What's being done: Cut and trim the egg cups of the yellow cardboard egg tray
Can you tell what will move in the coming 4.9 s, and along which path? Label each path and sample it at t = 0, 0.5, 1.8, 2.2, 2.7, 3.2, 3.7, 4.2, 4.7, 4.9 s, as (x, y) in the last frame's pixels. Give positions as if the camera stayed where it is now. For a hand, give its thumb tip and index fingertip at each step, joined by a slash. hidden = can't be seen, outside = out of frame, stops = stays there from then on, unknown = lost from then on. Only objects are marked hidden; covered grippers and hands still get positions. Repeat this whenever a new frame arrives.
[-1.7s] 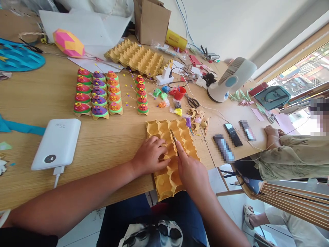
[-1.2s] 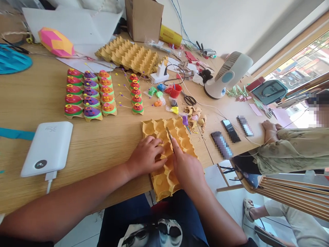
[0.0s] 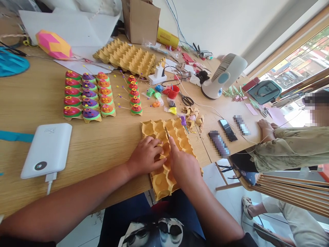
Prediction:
small craft knife: (168, 136) (167, 132) (167, 131) (167, 133) (170, 142) (172, 143) (170, 139) (168, 136) (169, 138) (167, 134)
right hand: (171, 155)/(172, 137) (171, 154)/(172, 135) (172, 155)/(171, 136) (171, 155)/(171, 136) (179, 166)/(174, 146) (178, 162)/(175, 144) (176, 158)/(174, 141) (174, 158)/(172, 139) (174, 159)/(173, 140) (172, 154)/(172, 137)

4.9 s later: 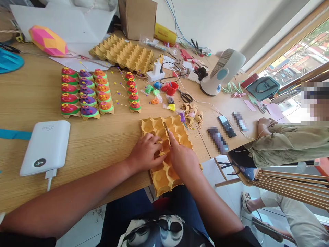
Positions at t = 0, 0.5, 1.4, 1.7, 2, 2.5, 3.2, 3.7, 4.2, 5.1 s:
small craft knife: (167, 130) (167, 130) (168, 132) (167, 130) (169, 135) (168, 132) (169, 135) (170, 137) (169, 135) (169, 138)
right hand: (172, 150)/(172, 133) (172, 150)/(172, 133) (173, 153)/(172, 135) (172, 154)/(171, 133) (174, 156)/(172, 137) (173, 153)/(172, 135) (174, 158)/(172, 138) (175, 158)/(174, 139) (174, 156)/(173, 138) (177, 162)/(174, 142)

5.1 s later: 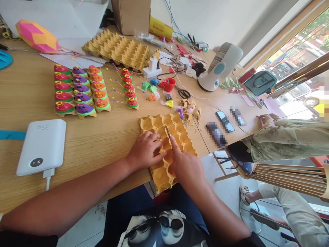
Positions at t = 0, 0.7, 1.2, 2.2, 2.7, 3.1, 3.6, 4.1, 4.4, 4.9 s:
right hand: (176, 158)/(173, 138) (179, 152)/(177, 136) (176, 152)/(174, 135) (172, 151)/(171, 133) (173, 153)/(172, 135) stops

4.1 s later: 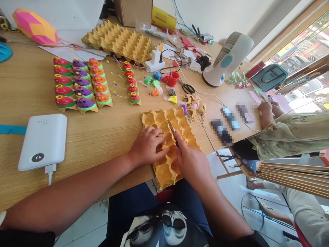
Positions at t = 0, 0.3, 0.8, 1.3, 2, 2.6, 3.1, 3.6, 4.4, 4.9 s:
yellow cardboard egg tray: (170, 146) (170, 146) (170, 145) (169, 145) (169, 147) (172, 148) (174, 147) (180, 157) (178, 157) (177, 157)
left hand: (168, 149)/(163, 145) (168, 150)/(162, 146) (167, 149)/(163, 145) (168, 149)/(162, 145) (168, 150)/(164, 146) (167, 149)/(164, 145) (168, 148)/(165, 144) (173, 157)/(171, 146) (166, 149)/(163, 142) (166, 148)/(162, 143)
right hand: (178, 149)/(177, 132) (177, 149)/(176, 132) (179, 149)/(176, 131) (175, 146)/(175, 129) (175, 141)/(173, 126) (173, 147)/(173, 127) (173, 146)/(173, 127) (178, 153)/(177, 135) (183, 155)/(178, 137) (182, 157)/(178, 138)

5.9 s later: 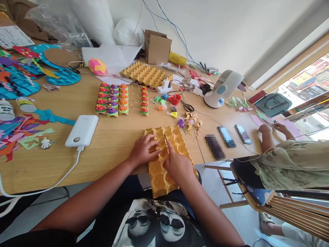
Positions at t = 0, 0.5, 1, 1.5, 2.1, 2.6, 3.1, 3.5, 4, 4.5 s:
right hand: (168, 157)/(170, 142) (168, 154)/(169, 139) (166, 154)/(168, 139) (167, 153)/(168, 138) (168, 155)/(169, 140) (164, 150)/(166, 134) (167, 155)/(169, 139) (166, 151)/(167, 134) (167, 155)/(169, 139) (165, 149)/(167, 137)

